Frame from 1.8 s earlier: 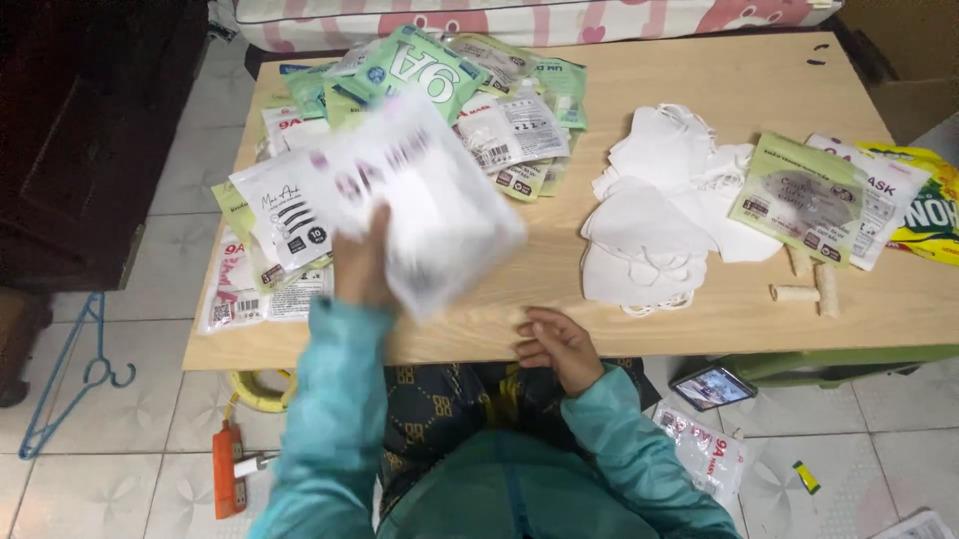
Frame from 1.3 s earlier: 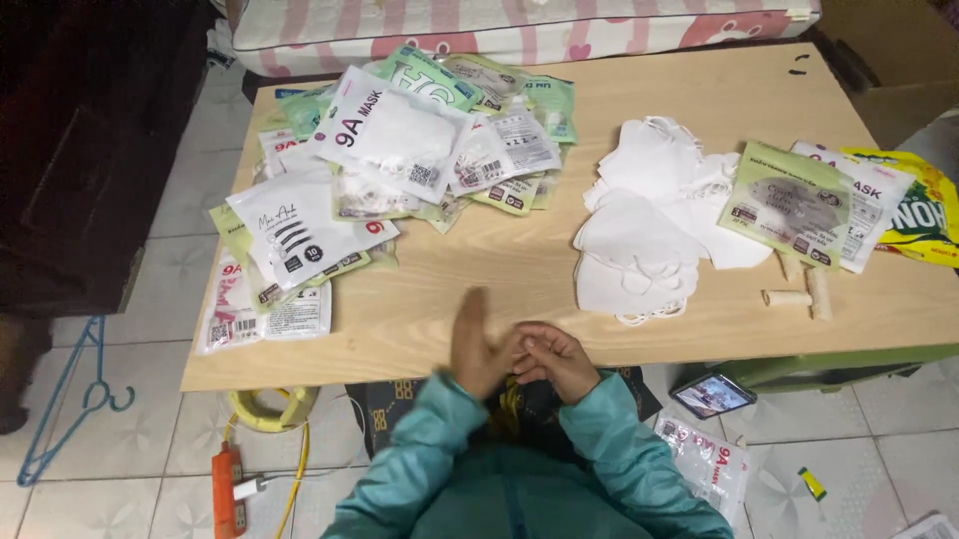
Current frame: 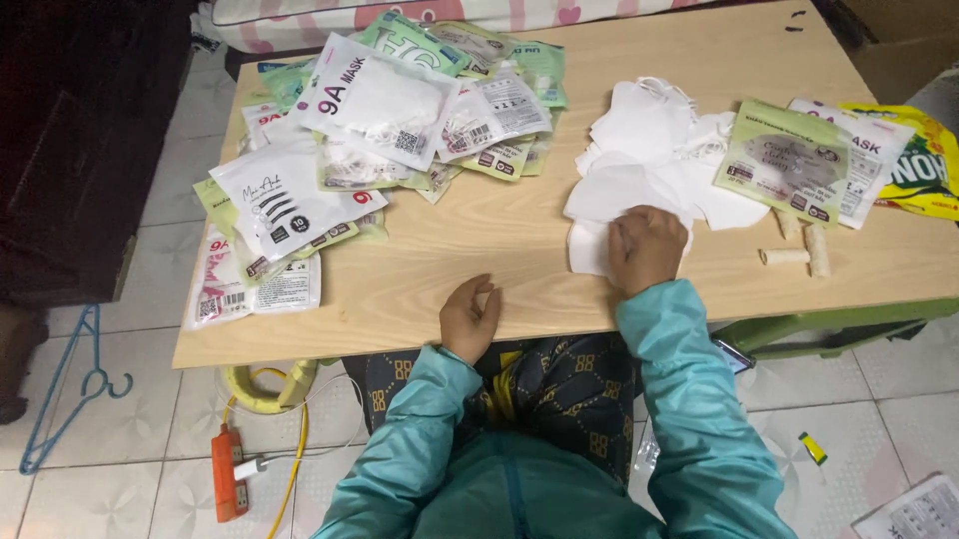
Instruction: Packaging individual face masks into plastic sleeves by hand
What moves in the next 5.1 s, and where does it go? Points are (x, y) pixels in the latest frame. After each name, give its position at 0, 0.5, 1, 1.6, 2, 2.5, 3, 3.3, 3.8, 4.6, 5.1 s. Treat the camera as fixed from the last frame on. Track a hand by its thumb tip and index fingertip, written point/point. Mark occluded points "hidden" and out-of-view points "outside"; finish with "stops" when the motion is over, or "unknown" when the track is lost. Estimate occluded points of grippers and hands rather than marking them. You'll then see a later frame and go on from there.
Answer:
stack of white folded masks: (602, 247) (579, 245) (579, 249) (583, 245) (525, 273) (514, 276) (498, 282) (468, 280) (506, 292) (492, 298) (490, 297)
white folded mask: hidden hidden hidden hidden hidden hidden (538, 257) (557, 270) (516, 286) hidden hidden
left hand: (494, 291)/(487, 277) (494, 291)/(488, 281) (489, 290)/(485, 281) (484, 290)/(484, 283) (485, 287)/(486, 281) (483, 285)/(486, 281) (462, 278)/(459, 271) (441, 280)/(432, 269) (469, 273)/(468, 255) (476, 279)/(481, 265) (471, 273)/(477, 263)
right hand: (608, 228)/(616, 228) (596, 256)/(613, 223) (608, 251)/(616, 235) (606, 252)/(615, 247) (552, 273)/(575, 244) (543, 270)/(560, 243) (540, 280)/(540, 271) (582, 270)/(602, 251) (539, 278)/(545, 252) (624, 239)/(630, 216) (614, 220)/(620, 222)

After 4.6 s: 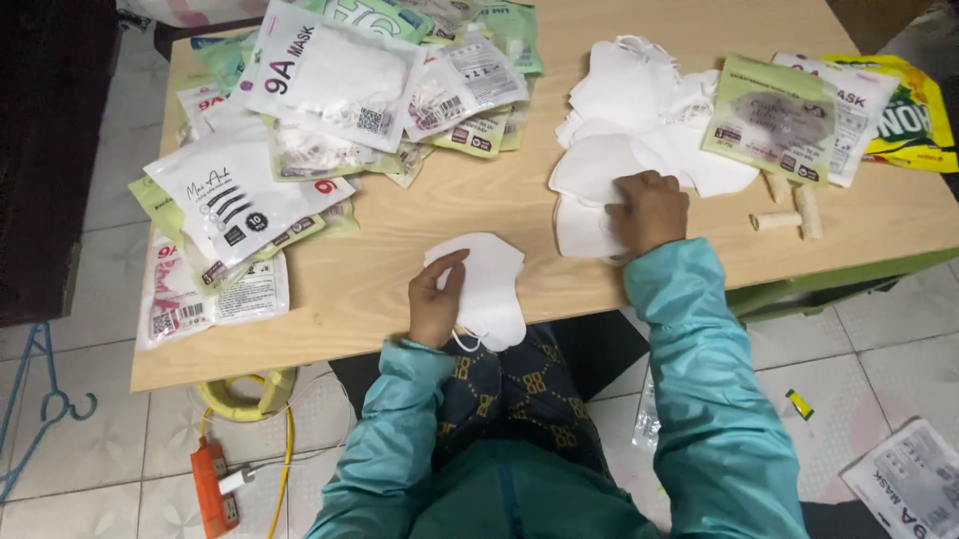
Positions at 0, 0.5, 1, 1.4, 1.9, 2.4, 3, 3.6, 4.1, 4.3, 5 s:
white folded mask: (601, 168) (602, 175) (478, 275) hidden hidden hidden hidden hidden hidden hidden hidden
white folded mask: hidden hidden (611, 177) (605, 172) (564, 191) (484, 279) hidden hidden hidden hidden hidden
white folded mask: hidden hidden hidden hidden hidden (605, 175) (603, 175) (477, 273) hidden hidden hidden
white folded mask: hidden hidden hidden hidden hidden hidden hidden (607, 223) (597, 222) (596, 223) (481, 274)
left hand: (460, 269)/(465, 253) (455, 262)/(460, 251) (457, 269)/(423, 237) (460, 268)/(462, 253) (454, 261)/(462, 256) (457, 268)/(422, 238) (460, 269)/(464, 257) (456, 261)/(459, 252) (461, 266)/(451, 246) (460, 270)/(466, 258) (456, 267)/(435, 242)
right hand: (612, 213)/(617, 188) (605, 194)/(610, 195) (508, 276)/(511, 267) (605, 219)/(610, 203) (560, 246)/(560, 235) (580, 230)/(587, 203) (600, 213)/(602, 206) (494, 299)/(490, 291) (615, 232)/(639, 191) (614, 232)/(636, 206) (522, 262)/(524, 247)

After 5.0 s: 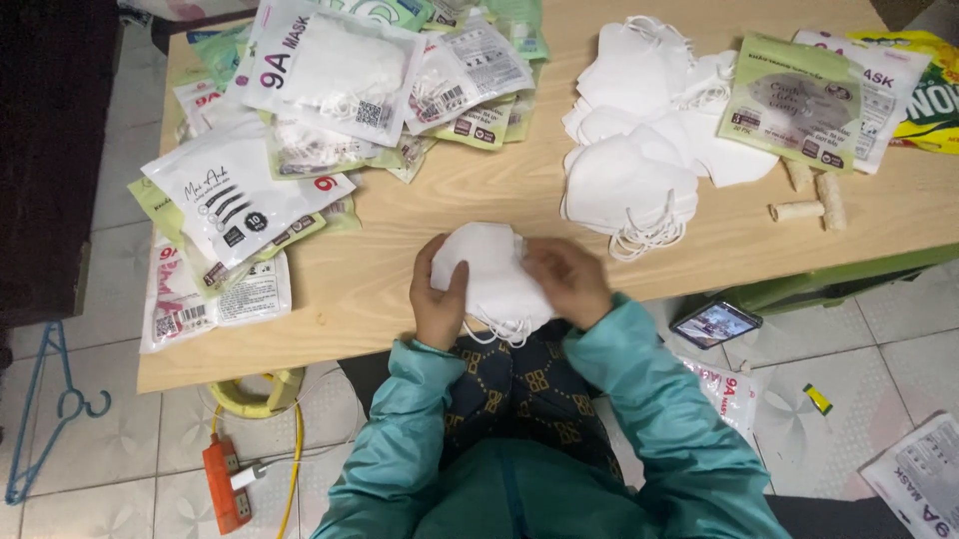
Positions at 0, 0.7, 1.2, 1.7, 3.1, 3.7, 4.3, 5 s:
stack of white folded masks: (491, 279) (498, 280) (502, 287) (501, 280) (494, 275) (514, 276) (496, 273) (495, 292)
white folded mask: (623, 183) (605, 187) (528, 227) (502, 272) hidden hidden hidden hidden
left hand: (461, 262)/(439, 237) (457, 265)/(468, 253) (452, 260)/(461, 249) (458, 259)/(444, 236) (449, 261)/(436, 239) (495, 326)/(486, 269) (504, 291)/(489, 260) (465, 268)/(480, 248)
right hand: (529, 257)/(531, 241) (622, 190)/(642, 171) (564, 213)/(574, 210) (581, 219)/(584, 209) (561, 262)/(567, 218) (522, 276)/(521, 255) (512, 286)/(521, 250) (520, 278)/(517, 265)

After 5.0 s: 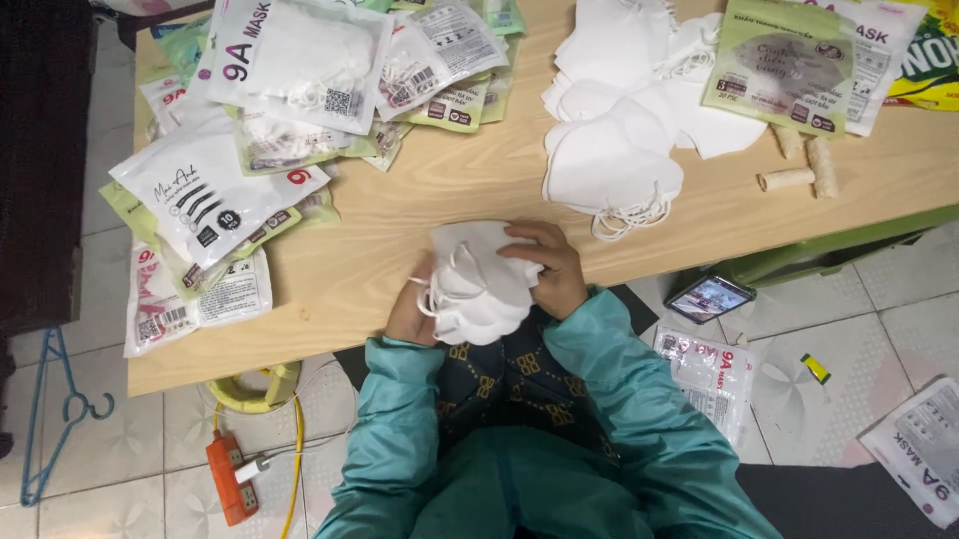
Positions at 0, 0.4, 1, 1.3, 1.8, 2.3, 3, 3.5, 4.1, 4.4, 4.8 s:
stack of white folded masks: (481, 280) (500, 277) (472, 258) (474, 256) (476, 261) (473, 261) (505, 290) (471, 265) (473, 260) (466, 247) (439, 242)
white folded mask: hidden (606, 163) (606, 163) (597, 165) (581, 133) (469, 258) hidden hidden hidden hidden hidden
left hand: (448, 258)/(464, 236) (443, 303)/(447, 258) (452, 247)/(442, 225) (453, 251)/(420, 223) (452, 252)/(457, 236) (452, 248)/(447, 236) (423, 290)/(391, 230) (480, 301)/(418, 230) (478, 280)/(454, 247) (477, 285)/(449, 237) (445, 234)/(424, 219)
right hand: (505, 265)/(502, 252) (517, 261)/(517, 239) (560, 212)/(552, 190) (622, 179)/(651, 144) (625, 157)/(640, 152) (535, 234)/(530, 219) (516, 265)/(506, 247) (490, 290)/(481, 258) (482, 280)/(491, 231) (488, 273)/(492, 239) (496, 252)/(502, 210)

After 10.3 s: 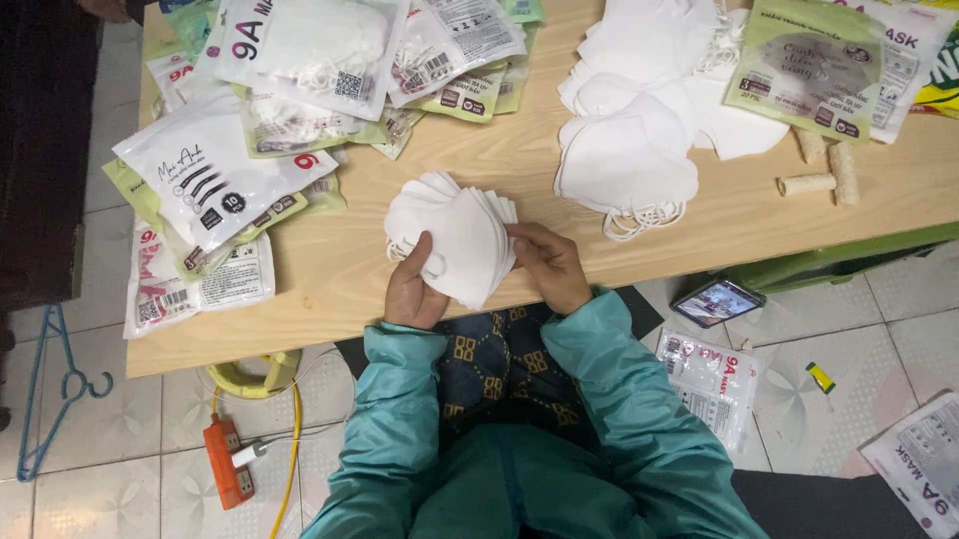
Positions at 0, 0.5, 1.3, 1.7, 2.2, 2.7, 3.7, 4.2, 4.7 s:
white folded mask: hidden hidden hidden hidden (625, 164) (625, 164) (577, 198) (578, 196) (542, 173)
left hand: (427, 229)/(441, 212) (427, 229)/(442, 211) (429, 229)/(443, 210) (435, 230)/(448, 215) (439, 229)/(448, 215) (458, 248)/(447, 221) (460, 246)/(445, 219) (459, 247)/(444, 220) (453, 241)/(441, 214)
right hand: (518, 242)/(508, 224) (516, 244)/(505, 226) (513, 248)/(510, 223) (516, 242)/(507, 223) (506, 254)/(508, 221) (562, 205)/(562, 187) (592, 176)/(611, 154) (589, 184)/(610, 148) (574, 170)/(596, 132)

